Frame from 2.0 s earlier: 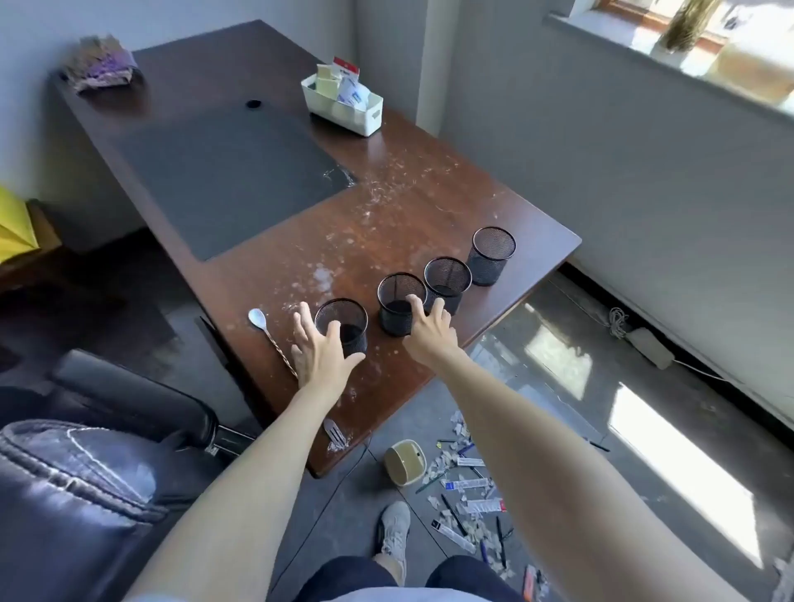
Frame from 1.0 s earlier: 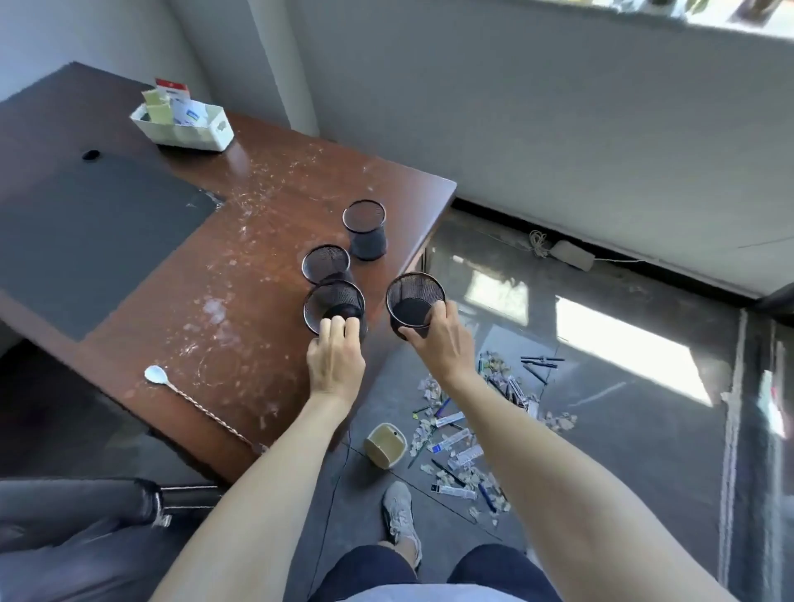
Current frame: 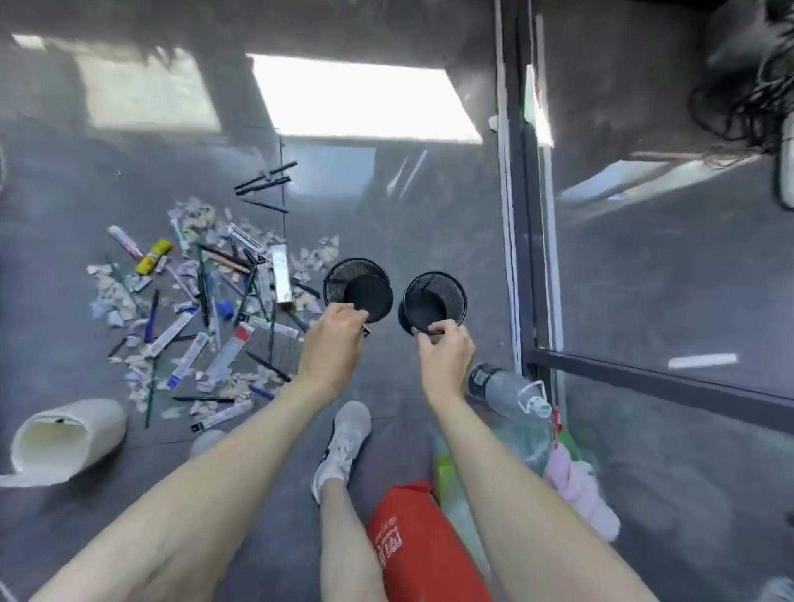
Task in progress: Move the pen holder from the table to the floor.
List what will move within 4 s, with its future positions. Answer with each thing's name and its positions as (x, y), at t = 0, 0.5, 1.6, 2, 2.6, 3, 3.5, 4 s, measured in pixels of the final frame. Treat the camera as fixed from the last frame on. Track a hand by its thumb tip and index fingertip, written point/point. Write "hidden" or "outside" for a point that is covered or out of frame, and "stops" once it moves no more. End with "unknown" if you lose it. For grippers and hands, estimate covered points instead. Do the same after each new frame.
black mesh pen holder: (359, 290) (384, 305) (400, 303) (393, 307) stops
black mesh pen holder: (433, 304) (433, 320) stops
left hand: (348, 333)/(359, 322) (379, 323)/(383, 318) (387, 324)/(398, 311) (383, 320)/(404, 295) (171, 211)/(225, 195) unknown
right hand: (418, 332)/(427, 332) (419, 338)/(426, 334) (424, 328)/(434, 326) (426, 334)/(447, 319) (312, 256)/(343, 231) unknown

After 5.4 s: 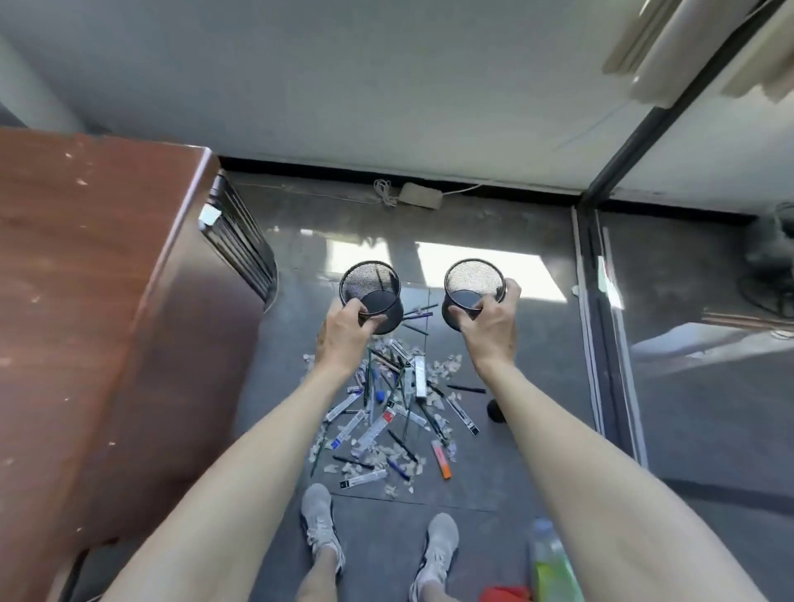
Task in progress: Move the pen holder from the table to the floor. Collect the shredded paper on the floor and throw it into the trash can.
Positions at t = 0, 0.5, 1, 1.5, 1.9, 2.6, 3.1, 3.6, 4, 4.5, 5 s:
black mesh pen holder: (371, 295) (471, 373) (499, 368) (511, 374) (507, 376) stops
black mesh pen holder: (471, 292) (520, 387) (543, 388) (536, 388) (529, 393) (520, 400) stops
blue pen: (398, 469) (398, 469) (398, 469) (398, 469) (398, 469) (398, 469) (398, 469) (398, 469) (398, 469) (415, 465) (431, 461)
left hand: (382, 314)/(365, 319) (469, 387)/(459, 384) (495, 379)/(492, 376) (507, 384)/(504, 381) (504, 385)/(499, 381) (483, 381)/(480, 363) (387, 397)/(383, 392) (382, 452)/(383, 437) (373, 450)/(376, 443) (384, 463)/(386, 450) (412, 465)/(422, 451)
right hand: (454, 307)/(475, 315) (505, 398)/(516, 404) (533, 389)/(542, 395) (530, 390)/(536, 394) (524, 396)/(532, 403) (518, 383)/(529, 367) (413, 405)/(408, 386) (396, 446)/(392, 435) (389, 466)/(395, 448) (405, 460)/(406, 458) (425, 458)/(429, 454)

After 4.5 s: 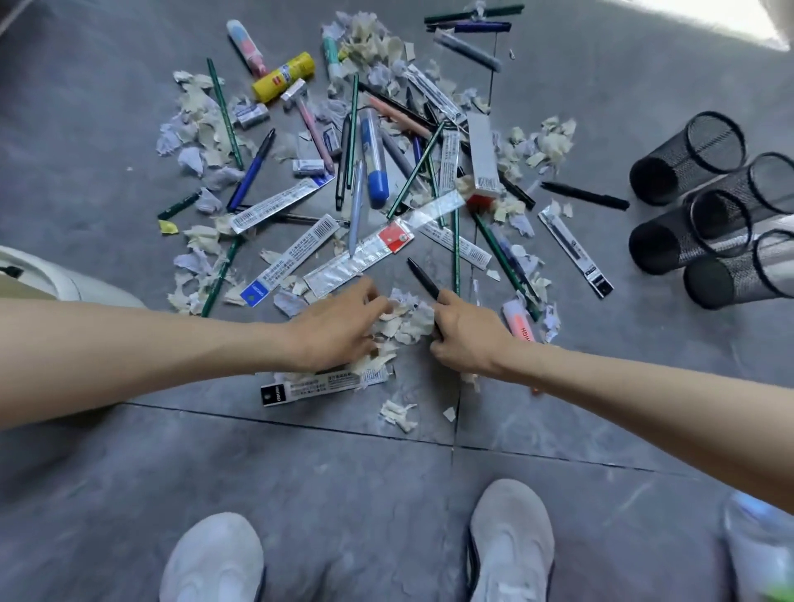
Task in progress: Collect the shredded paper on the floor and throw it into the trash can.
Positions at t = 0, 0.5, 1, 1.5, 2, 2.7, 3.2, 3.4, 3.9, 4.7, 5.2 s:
pile of shredded paper: (402, 325) (402, 325) (402, 325) (402, 325) (402, 325) (493, 355) (479, 398) (463, 377) (463, 377) (443, 376) (415, 356)
blue pen: (462, 353) (504, 342) (504, 337) (552, 349) (554, 329) (560, 336) (562, 328) (559, 323) (530, 347) stops
black pen: (426, 283) (433, 289) (442, 296) (442, 247) (427, 255) stops
left hand: (377, 340)/(384, 310) (449, 349)/(473, 319) (424, 317)/(453, 303) (465, 301)/(478, 298) (477, 286)/(521, 266) (469, 325)/(473, 316) (459, 375)/(478, 372) (431, 331)/(457, 314) (418, 274)/(432, 262) (390, 328)/(426, 315) (382, 262)/(394, 260)
right hand: (435, 335)/(438, 329) (482, 333)/(494, 324) (500, 345)/(508, 344) (500, 323)/(531, 341) (522, 326)/(502, 328) (531, 349)/(542, 328) (542, 332)/(540, 311) (532, 321)/(527, 306) (469, 289)/(446, 248) (471, 355)/(446, 311) (446, 314)/(421, 254)

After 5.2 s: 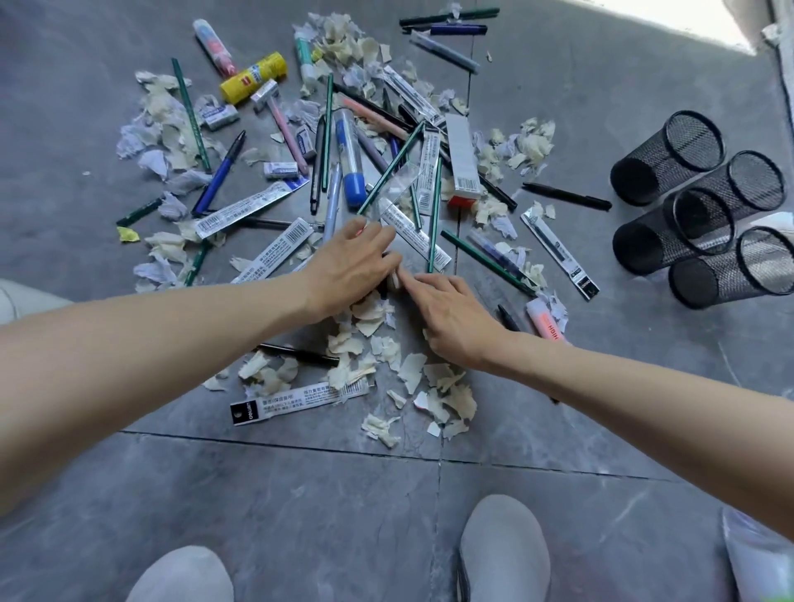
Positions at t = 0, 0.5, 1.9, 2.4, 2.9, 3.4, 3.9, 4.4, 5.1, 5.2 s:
pile of shredded paper: (397, 366) (390, 363) (429, 400) (416, 381) stops
black pen: (299, 355) (299, 355) (249, 361) (349, 250) (315, 233) (274, 212) (267, 213) stops
black pen: (408, 260) (408, 260) (408, 260) (408, 260) (353, 282) (353, 285) (384, 234) (389, 222) (395, 274) (387, 287)
pen refill packet with black end: (300, 398) (300, 398) (330, 370) (368, 246) (389, 221) (407, 227) (461, 222) stops
silver refill packet with red label: (342, 254) (342, 254) (342, 254) (342, 254) (342, 254) (342, 254) (321, 276) (363, 237) (374, 234) (375, 224)
pen refill packet with blue end: (273, 252) (273, 252) (273, 252) (273, 252) (300, 249) (326, 246) (350, 243) (325, 245) (366, 208) (368, 201)
left hand: (360, 268)/(372, 265) (349, 262)/(377, 245) (283, 383)/(284, 374) (357, 260)/(352, 264) (297, 241)/(313, 219) (289, 229)/(275, 227) (313, 279)/(301, 269) (327, 287)/(313, 283) (275, 247)/(285, 239) (282, 247)/(295, 237)
right hand: (429, 320)/(401, 259) (424, 363)/(388, 334) (408, 360)/(360, 345) (373, 336)/(346, 301) (378, 269)/(373, 271) (373, 287)/(363, 273) (374, 271)/(382, 277) (382, 280)/(368, 267) (401, 283)/(387, 248) (400, 272)/(389, 246)

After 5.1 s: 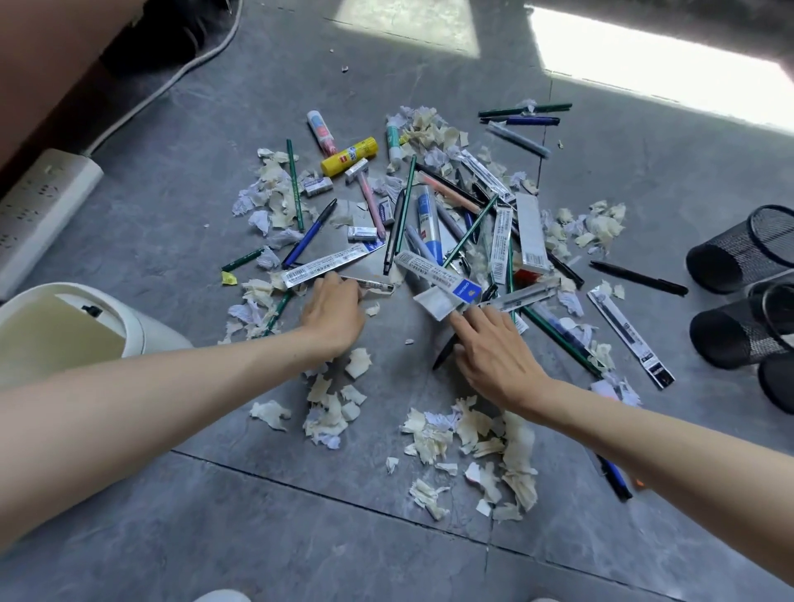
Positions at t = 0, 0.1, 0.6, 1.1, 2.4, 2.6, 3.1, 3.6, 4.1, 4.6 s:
pile of shredded paper: (466, 447) (466, 447) (466, 447) (440, 438) stops
black pen: (457, 338) (447, 350) (446, 349) (440, 358) (391, 323) hidden hidden hidden hidden hidden
silver refill packet with red label: (440, 299) (443, 290) (435, 289) (424, 297) (382, 282) (392, 282) (392, 282) (383, 274) (402, 276) (420, 283)
pen refill packet with blue end: (438, 276) (441, 270) (441, 270) (440, 277) (434, 285) (409, 294) (409, 294) (415, 296) (409, 257) (416, 280)
green pencil: (278, 312) (278, 312) (278, 312) (278, 312) (239, 354) (248, 333) (314, 330) (361, 282) (360, 272) (363, 252)
left hand: (349, 301)/(358, 295) (355, 302)/(367, 294) (363, 322)/(354, 279) (390, 361)/(381, 311) (289, 363)/(297, 349) (229, 364)/(235, 348) (308, 366)/(315, 331) (272, 276)/(239, 246) (301, 301)/(281, 267) (330, 342)/(326, 302)
right hand: (462, 348)/(453, 313) (462, 338)/(455, 312) (468, 333)/(455, 311) (450, 333)/(433, 300) (410, 320)/(386, 288) (358, 329)/(352, 318) (338, 335)/(321, 312) (409, 286)/(426, 301) (374, 311)/(361, 279) (347, 321)/(334, 286)

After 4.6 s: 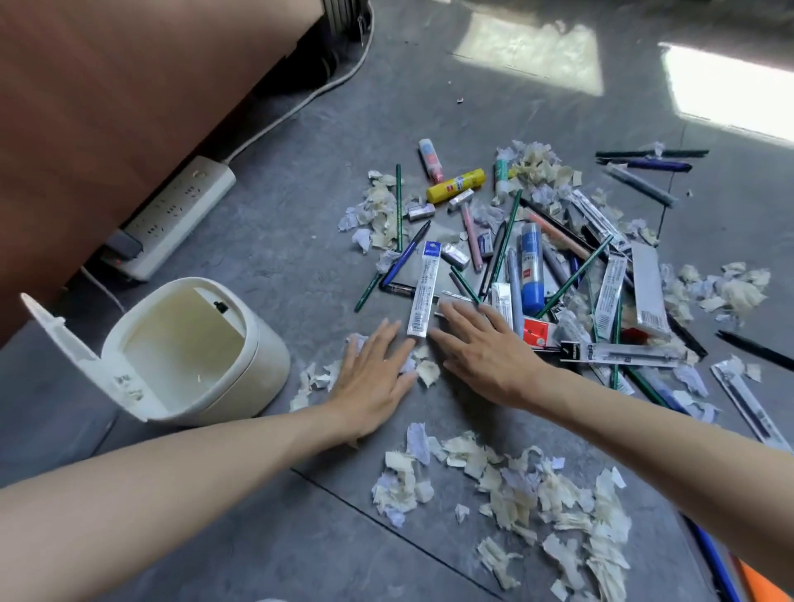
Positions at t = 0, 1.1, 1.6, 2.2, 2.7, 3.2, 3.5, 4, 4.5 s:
small white trash can with lid: (193, 353) (193, 353) (193, 353) (193, 353) (193, 353) (193, 353) (193, 353) (193, 353) (226, 324)
pile of shredded paper: (511, 490) (497, 487) (498, 484) (464, 490) (530, 528) (523, 491) (497, 508) stops
silver refill packet with red label: (521, 326) (499, 325) (499, 325) (499, 325) (499, 325) (499, 325) (499, 325) (499, 325) hidden
pen refill packet with blue end: (424, 289) (389, 347) (441, 324) (463, 335) (463, 335) (463, 335) (463, 335) hidden hidden
green pencil: (466, 287) (480, 302) stops
left hand: (414, 369)/(415, 328) (398, 361)/(379, 328) (411, 409)/(417, 366) (423, 516)/(414, 412) (438, 601)/(500, 467) (503, 543)/(513, 420) (433, 447)/(447, 387) (258, 341)/(258, 286) (272, 339)/(259, 311)
right hand: (436, 352)/(426, 313) (437, 401)/(427, 348) (464, 387)/(459, 329) (495, 523)/(489, 435) outside/(577, 475) (499, 556)/(532, 434) (497, 489)/(494, 412) (335, 374)/(315, 316) (310, 329)/(243, 281)

